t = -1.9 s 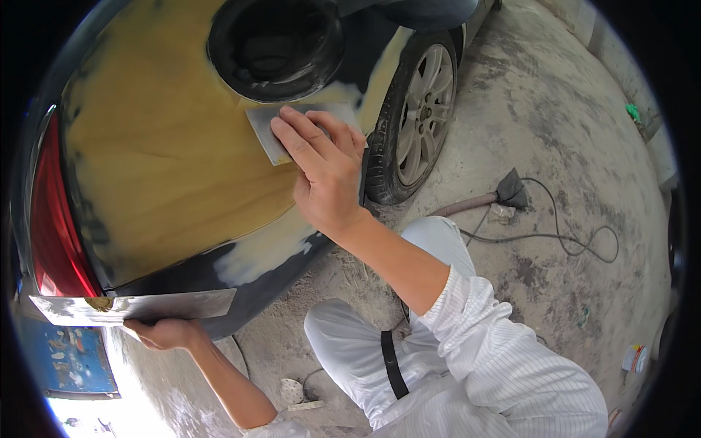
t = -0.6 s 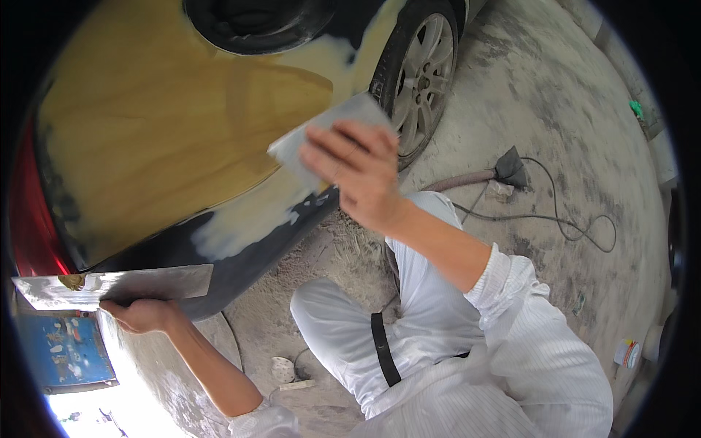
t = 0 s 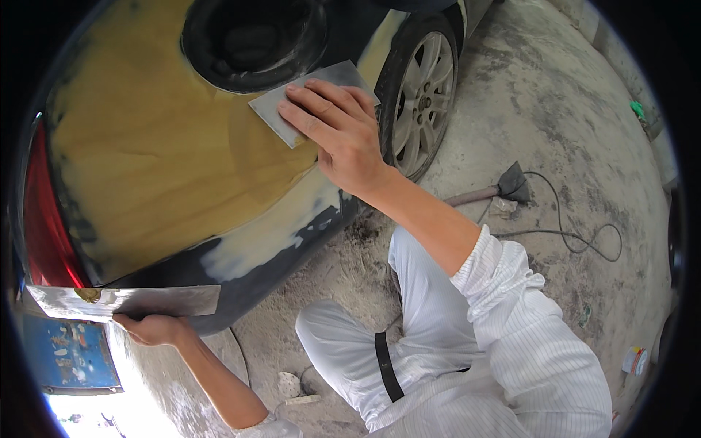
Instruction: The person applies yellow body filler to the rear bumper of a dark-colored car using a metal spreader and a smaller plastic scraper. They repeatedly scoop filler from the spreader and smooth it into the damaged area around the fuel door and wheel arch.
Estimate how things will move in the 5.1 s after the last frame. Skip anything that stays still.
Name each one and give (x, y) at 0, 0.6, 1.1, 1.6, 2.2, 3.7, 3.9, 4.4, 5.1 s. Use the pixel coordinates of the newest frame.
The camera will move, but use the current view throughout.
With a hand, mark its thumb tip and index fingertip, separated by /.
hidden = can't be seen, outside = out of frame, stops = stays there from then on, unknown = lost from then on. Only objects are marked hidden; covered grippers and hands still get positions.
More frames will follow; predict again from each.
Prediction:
small rectangular scraper: (310, 102) (309, 107) (328, 173) (349, 106) (333, 124) (362, 137) (387, 120) (356, 58) (380, 67)
left hand: (113, 316)/(115, 297) (114, 315)/(118, 299) (113, 315)/(116, 300) (112, 316)/(115, 300) (113, 320)/(116, 305) (109, 322)/(113, 310) stops
right hand: (310, 127)/(285, 108) (306, 131)/(283, 113) (328, 195)/(299, 190) (356, 125)/(330, 107) (328, 151)/(307, 138) (358, 163)/(338, 157) (387, 138)/(370, 122) (355, 84)/(331, 75) (382, 91)/(356, 81)

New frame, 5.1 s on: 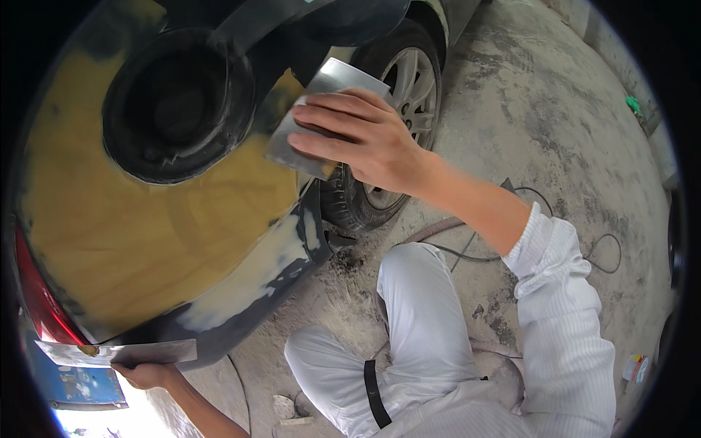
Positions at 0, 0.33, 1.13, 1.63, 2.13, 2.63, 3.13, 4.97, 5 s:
small rectangular scraper: (325, 116) (300, 93) (300, 82) (331, 95) (328, 104) (312, 317) (362, 64) (339, 210) (337, 220)
large metal spreader plate: (117, 354) (120, 355) (118, 353) (118, 351) (120, 353) (196, 313) (174, 325) (203, 339) (204, 335)
left hand: (110, 364)/(112, 351) (112, 365)/(114, 351) (112, 364)/(116, 349) (113, 363)/(115, 350) (113, 363)/(116, 350) (201, 350)/(206, 322) (154, 357)/(159, 327) (190, 364)/(196, 339) (193, 359)/(199, 334)
right hand: (332, 143)/(294, 142) (311, 113)/(265, 114) (307, 95)/(269, 88) (335, 115)/(300, 101) (332, 120)/(299, 116) (316, 310)/(284, 299) (375, 79)/(341, 58) (339, 228)/(316, 215) (342, 241)/(319, 226)

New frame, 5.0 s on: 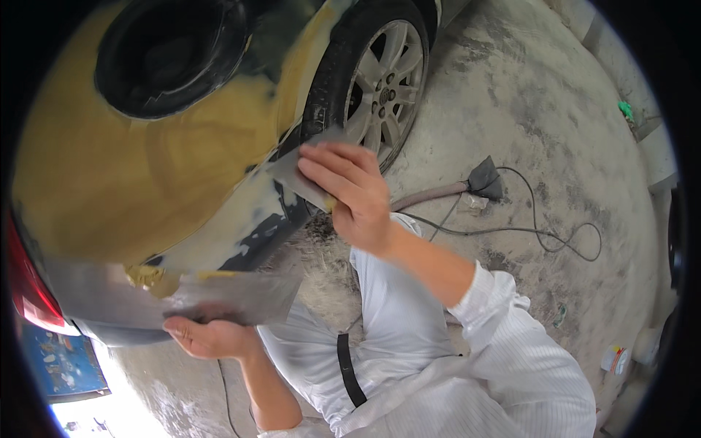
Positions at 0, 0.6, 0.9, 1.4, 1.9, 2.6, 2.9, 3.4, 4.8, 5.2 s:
small rectangular scraper: (315, 166) (320, 67) (323, 124) (310, 113) (304, 56) (258, 90) (243, 93) (242, 292) (199, 121) (145, 129)
large metal spreader plate: (175, 295) (162, 296) (163, 300) (160, 310) (159, 313) (167, 318) (165, 325) (145, 304) (154, 335) (152, 337)
left hand: (162, 319)/(171, 295) (148, 327)/(151, 300) (150, 329)/(156, 303) (151, 340)/(156, 313) (157, 343)/(159, 315) (166, 351)/(166, 325) (166, 360)/(167, 331) (149, 342)/(158, 312) (155, 367)/(152, 339) (153, 371)/(153, 343)
right hand: (320, 190)/(297, 169) (337, 97)/(323, 67) (331, 141)/(307, 114) (334, 128)/(303, 97) (307, 84)/(264, 57) (284, 118)/(252, 83) (269, 129)/(238, 94) (269, 289)/(232, 287) (232, 141)/(188, 120) (178, 145)/(132, 126)

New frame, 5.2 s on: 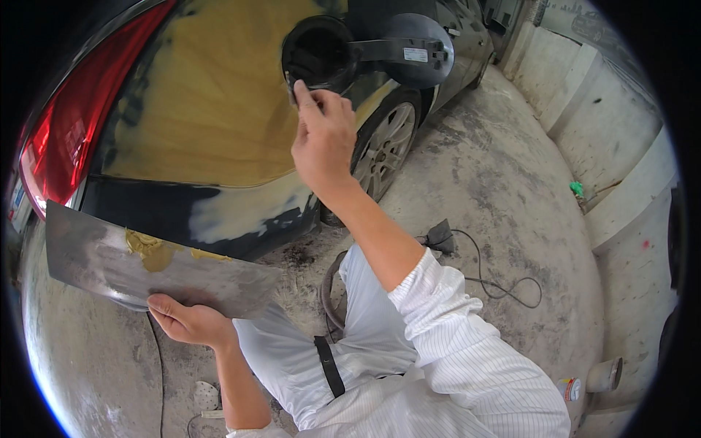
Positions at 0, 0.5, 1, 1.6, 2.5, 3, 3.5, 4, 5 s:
small rectangular scraper: (296, 92) (310, 259) (288, 244) (274, 259) (310, 252) (383, 168) (418, 143) (357, 142) (388, 70)
large metal spreader plate: (159, 268) (196, 257) (203, 240) (216, 252) (201, 229) (155, 282) (203, 289) (246, 342) (267, 360)
round fuel door: (418, 50) (418, 50) (418, 50) (418, 50) (418, 50) (418, 50) (397, 49) (318, 58) (318, 58)
left hand: (148, 302)/(150, 280) (172, 286)/(192, 266) (234, 291)/(242, 284) (229, 295)/(247, 291) (191, 258)/(202, 261) (176, 303)/(176, 297) (225, 302)/(200, 308) (275, 355)/(244, 362) (266, 368)/(276, 365)
right hand: (304, 116)/(295, 84) (293, 245)/(282, 228) (296, 223)/(301, 211) (284, 275)/(275, 264) (318, 260)/(304, 240) (391, 153)/(382, 147) (417, 141)/(415, 135) (363, 147)/(353, 128) (380, 90)/(370, 76)

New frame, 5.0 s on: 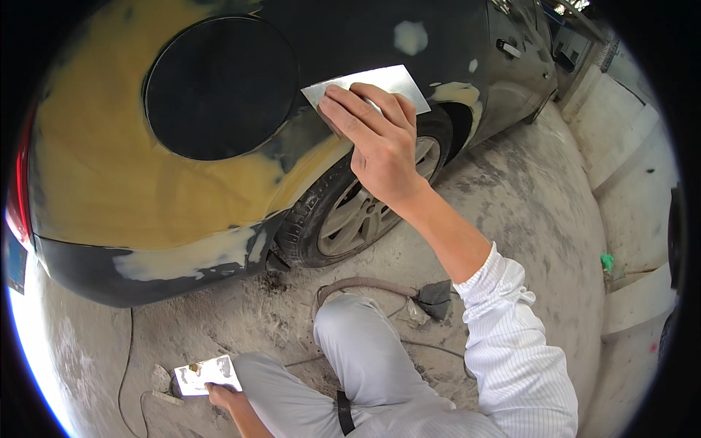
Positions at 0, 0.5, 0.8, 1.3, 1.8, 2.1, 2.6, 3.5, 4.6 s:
small rectangular scraper: (367, 96) (360, 105) (372, 118) (371, 129) (371, 125) (397, 92) (404, 109) (356, 238) (385, 121)
large metal spreader plate: (208, 376) (208, 370) (207, 370) (206, 369) (206, 370) (205, 368) (201, 368) (217, 223) (182, 297)
left hand: (206, 382)/(215, 383) (205, 377)/(215, 374) (203, 375)/(211, 370) (202, 375)/(209, 368) (200, 375)/(209, 372) (200, 373)/(210, 372) (196, 372)/(205, 366) (223, 265)/(236, 252) (184, 323)/(194, 308)
right hand: (350, 128)/(327, 108) (345, 131)/(319, 115) (358, 140)/(332, 122) (350, 154)/(332, 141) (346, 150)/(331, 138) (379, 113)/(360, 96) (384, 126)/(370, 110) (380, 249)/(357, 229) (364, 141)/(350, 124)

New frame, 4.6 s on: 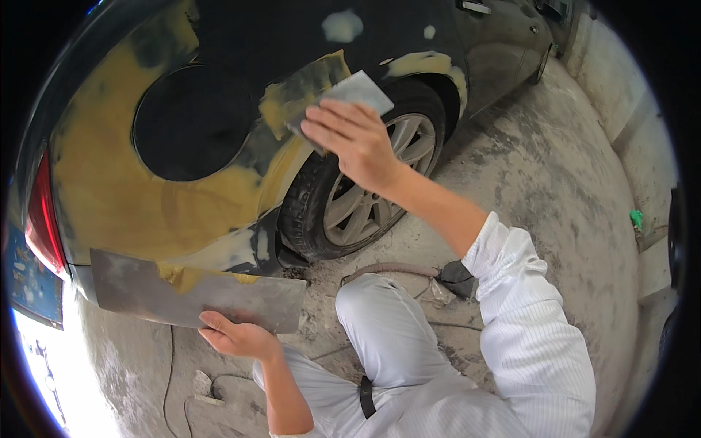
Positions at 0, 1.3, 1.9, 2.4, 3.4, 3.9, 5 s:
small rectangular scraper: (342, 109) (377, 116) (321, 246) (307, 185) (298, 193) (303, 182) (310, 181)
large metal spreader plate: (197, 295) (210, 270) (209, 267) (216, 363) (233, 377) stops
left hand: (198, 316)/(210, 304) (215, 293)/(215, 281) (230, 293)/(229, 281) (210, 370)/(217, 367) (228, 382)/(236, 380) stops
right hand: (329, 132)/(308, 121) (386, 130)/(368, 113) (328, 278)/(303, 272) (304, 212)/(288, 212) (295, 224)/(284, 218) (297, 213)/(285, 207) (308, 217)/(298, 211)

